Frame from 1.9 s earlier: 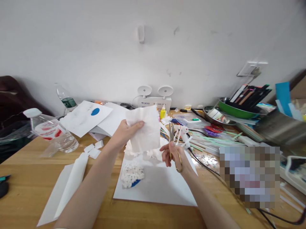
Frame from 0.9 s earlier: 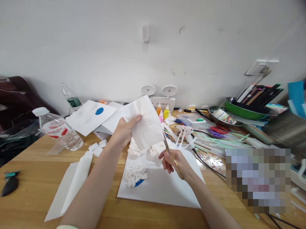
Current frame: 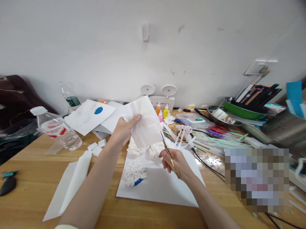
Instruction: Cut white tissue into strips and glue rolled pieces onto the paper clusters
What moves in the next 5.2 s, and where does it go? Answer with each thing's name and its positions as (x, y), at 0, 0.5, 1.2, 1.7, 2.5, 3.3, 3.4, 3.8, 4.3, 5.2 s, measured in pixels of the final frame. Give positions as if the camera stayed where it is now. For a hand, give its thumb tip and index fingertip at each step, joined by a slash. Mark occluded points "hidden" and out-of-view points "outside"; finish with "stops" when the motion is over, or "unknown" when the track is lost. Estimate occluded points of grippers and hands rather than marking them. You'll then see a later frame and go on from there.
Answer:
white tissue sheet: (143, 122) (143, 122) (143, 122) (145, 124) (152, 131) (151, 129) (151, 129) (151, 129) (151, 131) (157, 137)
gold-handled scissors: (168, 153) (167, 152) (167, 151) (168, 155) (173, 155) (171, 152) (171, 152) (170, 151) (172, 153) (175, 152)
left hand: (141, 115)/(141, 114) (141, 114)/(141, 114) (140, 115)/(138, 114) (142, 116)/(142, 114) (151, 122)/(149, 120) (150, 121)/(149, 118) (149, 120)/(149, 118) (149, 120)/(149, 118) (151, 122)/(150, 120) (158, 128)/(157, 128)
right hand: (161, 151)/(160, 160) (159, 151)/(164, 161) (158, 152)/(163, 161) (162, 150)/(159, 162) (167, 148)/(163, 165) (165, 147)/(162, 162) (164, 148)/(162, 161) (163, 148)/(160, 158) (168, 148)/(162, 162) (170, 145)/(166, 160)

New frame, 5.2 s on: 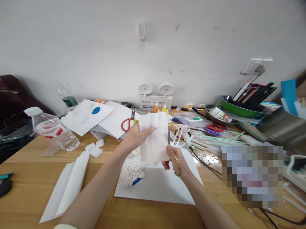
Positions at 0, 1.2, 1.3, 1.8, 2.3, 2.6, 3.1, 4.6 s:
white tissue sheet: (154, 137) (152, 134) (152, 134) (152, 134) (154, 139) (155, 140) (156, 141) (157, 144)
left hand: (156, 127)/(154, 127) (153, 124)/(152, 122) (153, 124)/(152, 122) (153, 125)/(152, 124) (155, 129)/(155, 127) (158, 131)/(157, 128) (158, 130)/(158, 127) (157, 133)/(156, 134)

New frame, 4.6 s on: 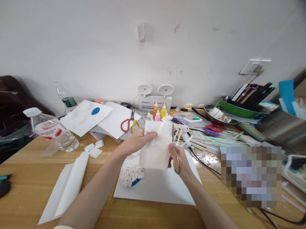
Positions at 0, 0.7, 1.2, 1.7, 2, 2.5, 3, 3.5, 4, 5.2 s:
white tissue sheet: (156, 144) (158, 145) (157, 145) (154, 141) (139, 123) (138, 120) (141, 123) (139, 123) (138, 122) (144, 126)
gold-handled scissors: (174, 149) (175, 148) (175, 147) (175, 145) (171, 149) (166, 154) (166, 154) (165, 154) (164, 153) (167, 154)
left hand: (156, 133)/(155, 134) (159, 134)/(159, 137) (158, 134)/(158, 137) (155, 131)/(155, 132) (135, 114)/(137, 114) (131, 112)/(133, 111) (136, 114)/(138, 113) (135, 114)/(137, 112) (134, 113)/(135, 110) (141, 116)/(143, 119)
right hand: (170, 143)/(167, 158) (170, 142)/(169, 156) (169, 142)/(169, 157) (169, 141)/(167, 156) (166, 144)/(158, 152) (158, 150)/(155, 159) (158, 150)/(156, 159) (158, 150)/(157, 161) (157, 150)/(156, 162) (162, 149)/(160, 165)

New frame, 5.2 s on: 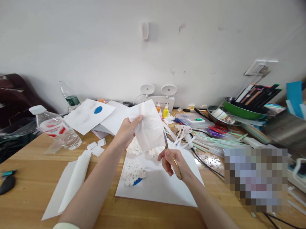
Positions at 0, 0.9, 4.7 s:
left hand: (144, 115)/(146, 118) (149, 124)/(149, 119) (147, 120)/(144, 122)

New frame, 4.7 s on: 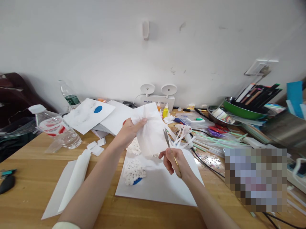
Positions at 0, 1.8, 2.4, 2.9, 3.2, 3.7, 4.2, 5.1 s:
white tissue sheet: (150, 130) (152, 133) (156, 139) (157, 142) (157, 140) stops
left hand: (147, 120)/(144, 122) (152, 124)/(151, 122) (156, 128)/(159, 127) (158, 132)/(158, 129) (159, 129)/(159, 129) stops
right hand: (165, 147)/(164, 164) (163, 147)/(162, 161) (168, 146)/(169, 162) (168, 145)/(169, 161) (168, 144)/(169, 160) (170, 145)/(171, 162) (169, 145)/(172, 160) (167, 145)/(170, 158)

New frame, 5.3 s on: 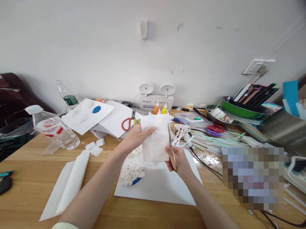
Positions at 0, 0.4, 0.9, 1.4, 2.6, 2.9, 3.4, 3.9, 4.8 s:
white tissue sheet: (155, 138) (155, 138) (157, 141) (156, 148) (159, 148) (159, 148) (159, 148) (159, 148) (139, 119)
left hand: (156, 127)/(157, 130) (157, 127)/(157, 129) (159, 132)/(160, 133) (158, 134)/(158, 134) (162, 136)/(163, 140) (162, 137)/(163, 140) (161, 137)/(162, 139) (162, 137)/(162, 140) (136, 113)/(140, 112)
right hand: (165, 144)/(168, 159) (165, 144)/(169, 162) (169, 144)/(165, 159) (171, 146)/(168, 159) (170, 143)/(170, 159) (169, 143)/(171, 159) (168, 143)/(171, 158) (168, 142)/(171, 159) (162, 147)/(161, 154)

